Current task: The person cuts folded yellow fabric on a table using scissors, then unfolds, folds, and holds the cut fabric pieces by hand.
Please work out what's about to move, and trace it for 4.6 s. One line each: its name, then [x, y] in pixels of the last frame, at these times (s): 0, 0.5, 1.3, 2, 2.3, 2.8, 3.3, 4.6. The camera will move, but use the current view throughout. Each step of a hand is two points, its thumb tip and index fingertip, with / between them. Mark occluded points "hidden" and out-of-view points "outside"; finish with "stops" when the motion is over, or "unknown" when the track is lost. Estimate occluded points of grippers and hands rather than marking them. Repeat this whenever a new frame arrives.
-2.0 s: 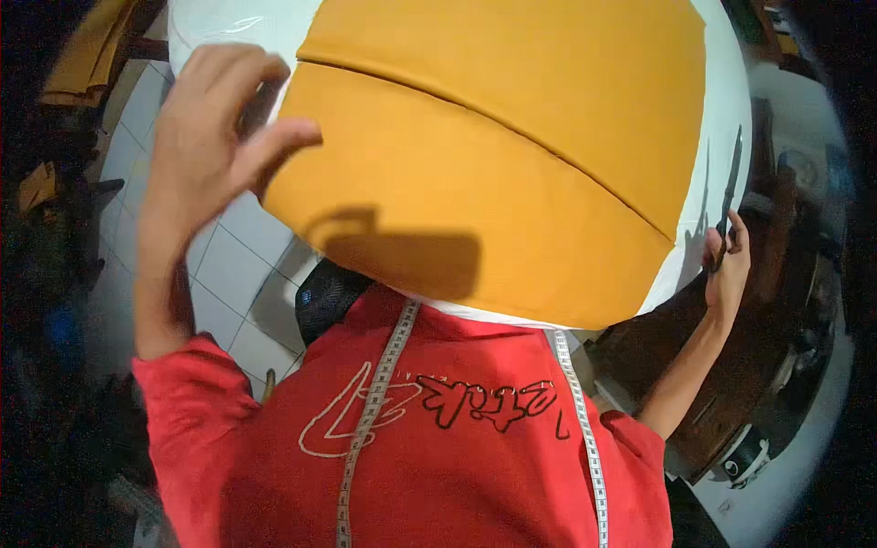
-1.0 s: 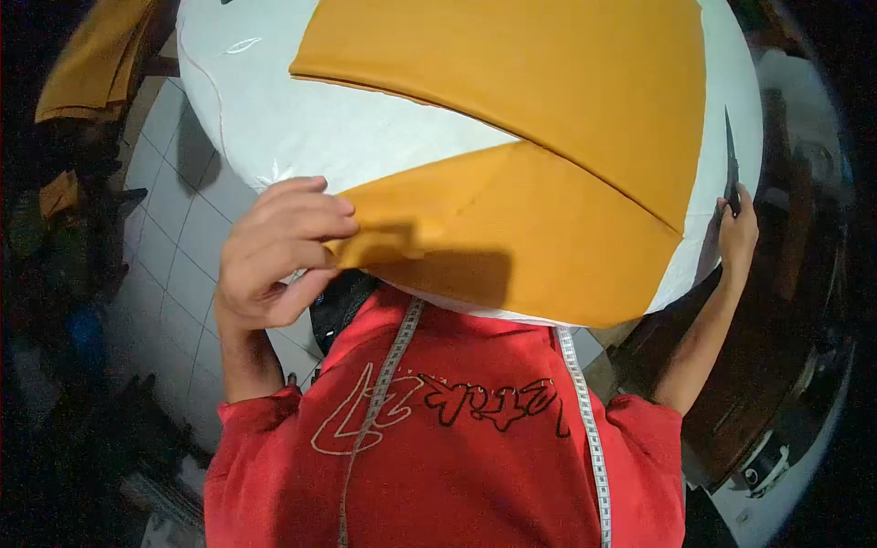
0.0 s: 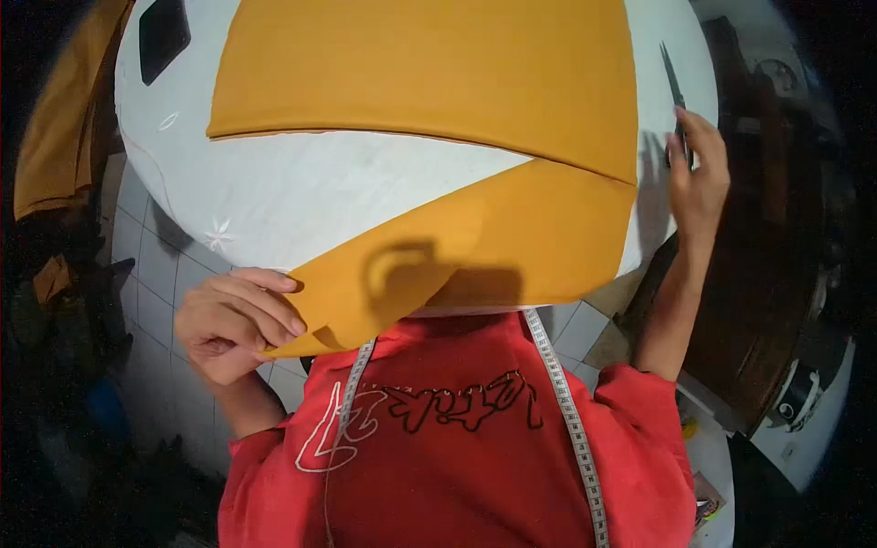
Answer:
yellow fabric offcut strip: [459, 249] [454, 269] [370, 264] [361, 234] [345, 211] [96, 63] hidden hidden
left hand: [280, 353]/[255, 357] [239, 367]/[213, 375] [151, 204]/[144, 193] [339, 243]/[354, 184] [261, 241]/[273, 144] unknown
right hand: [671, 140]/[675, 109] [542, 194]/[529, 179] [586, 257]/[574, 243] [423, 272]/[336, 291] [445, 187]/[405, 161] [432, 165]/[410, 135] unknown

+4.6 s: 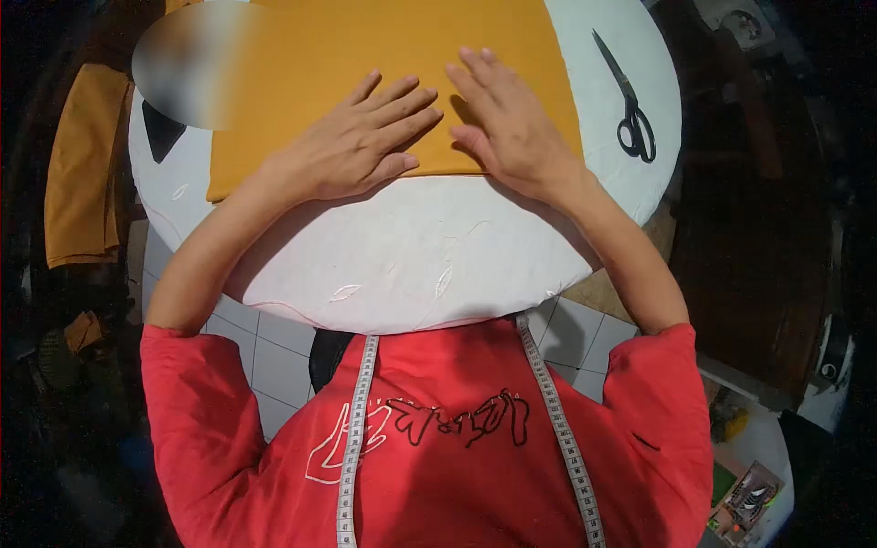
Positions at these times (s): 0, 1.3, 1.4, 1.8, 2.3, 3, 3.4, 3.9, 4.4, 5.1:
black tailor's scissors: [629, 101] [629, 101] [629, 101] [629, 101] [629, 101] [633, 102] [629, 101] [637, 107] [651, 183] [632, 213]
left hand: [411, 160]/[432, 110] [288, 188]/[269, 140] [294, 179]/[276, 130] [445, 150]/[457, 100] [444, 160]/[463, 108] [444, 161]/[461, 108] unknown
right hand: [462, 125]/[456, 71] [492, 150]/[494, 93] [494, 150]/[496, 95] [493, 149]/[498, 94] [513, 149]/[515, 99] [647, 130]/[650, 112] [636, 127]/[639, 116] [645, 128]/[641, 105] [658, 226]/[662, 181] [656, 250]/[647, 207]

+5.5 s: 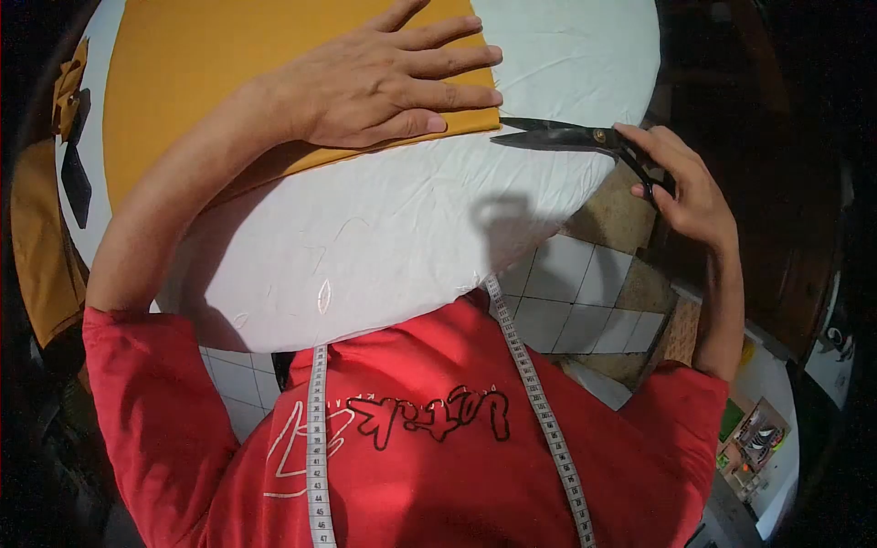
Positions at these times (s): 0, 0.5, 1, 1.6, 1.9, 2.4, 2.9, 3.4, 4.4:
black tailor's scissors: [596, 138] [590, 124] [595, 129] [591, 127] [590, 127] [590, 134] [588, 140] [588, 146] [583, 151]
right hand: [644, 188]/[620, 130] [642, 162]/[612, 110] [652, 166]/[617, 118] [648, 163]/[613, 114] [644, 164]/[611, 113] [645, 170]/[616, 118] [641, 180]/[612, 128] [643, 184]/[614, 132] [635, 187]/[608, 137]

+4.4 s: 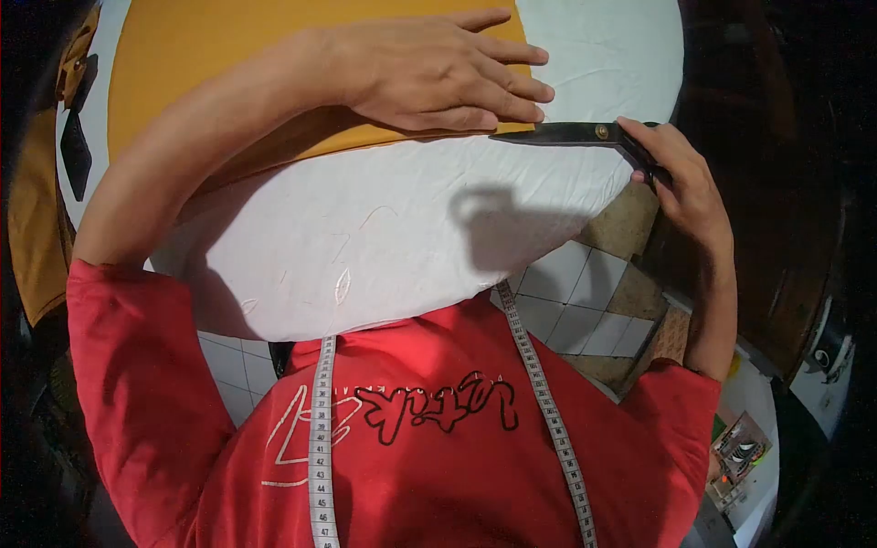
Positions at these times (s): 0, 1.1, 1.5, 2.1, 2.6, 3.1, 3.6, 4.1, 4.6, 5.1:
black tailor's scissors: [599, 133] [591, 155] [595, 160] [601, 166] [593, 170] [582, 168] [572, 168] [584, 173] [576, 175] [579, 181]
left hand: [489, 129]/[548, 110] [515, 140]/[572, 121] unknown
right hand: [644, 172]/[622, 121] [635, 197]/[615, 145] [640, 203]/[619, 148] [645, 211]/[626, 156] [633, 217]/[618, 160] [624, 211]/[605, 156] [610, 207]/[585, 152] [627, 218]/[614, 163] [620, 226]/[607, 168] [621, 229]/[609, 171]

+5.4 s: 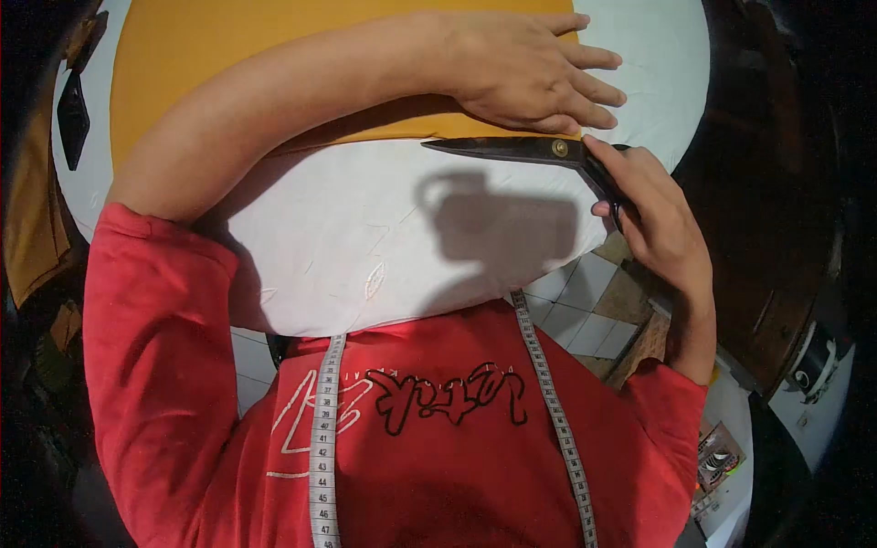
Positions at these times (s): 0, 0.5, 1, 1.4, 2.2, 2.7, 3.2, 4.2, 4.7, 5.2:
black tailor's scissors: [556, 149] [533, 145] [647, 148] [639, 149] [617, 147] [607, 135] [625, 135] [609, 151] [611, 138] [598, 132]
right hand: [598, 199]/[587, 141] [569, 193]/[553, 135] [679, 196]/[672, 142] [679, 201]/[668, 144] [656, 201]/[645, 145] [653, 194]/[638, 130] [668, 193]/[654, 131] [653, 206]/[639, 144] [661, 198]/[642, 133] [649, 192]/[632, 125]

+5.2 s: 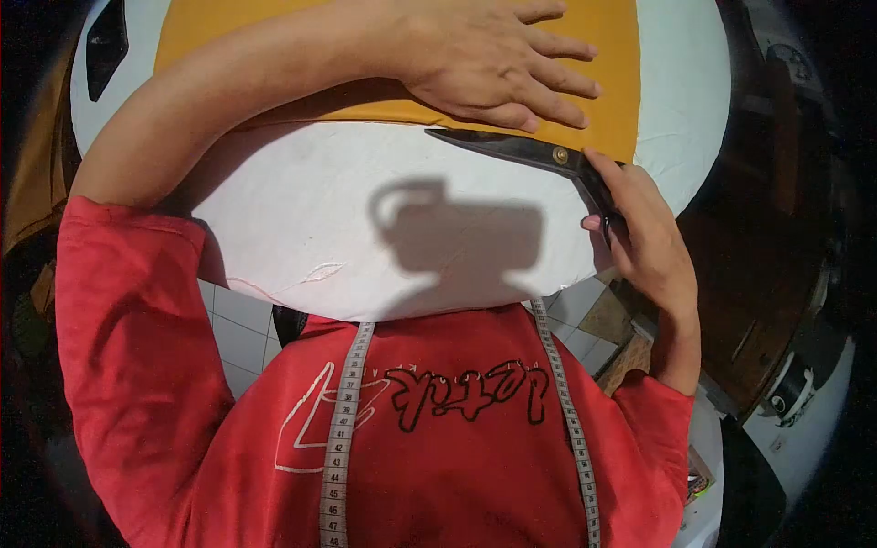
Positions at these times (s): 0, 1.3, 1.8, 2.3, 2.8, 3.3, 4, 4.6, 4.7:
black tailor's scissors: [558, 158] [535, 159] [533, 151] [527, 150] [515, 149] [501, 150] [471, 177] [444, 166] [438, 163]
right hand: [600, 218]/[589, 154] [578, 218]/[567, 156] [574, 214]/[565, 148] [571, 214]/[561, 147] [564, 215]/[549, 147] [553, 214]/[535, 149] [513, 246]/[503, 178] [500, 234]/[477, 164] [503, 228]/[477, 157]

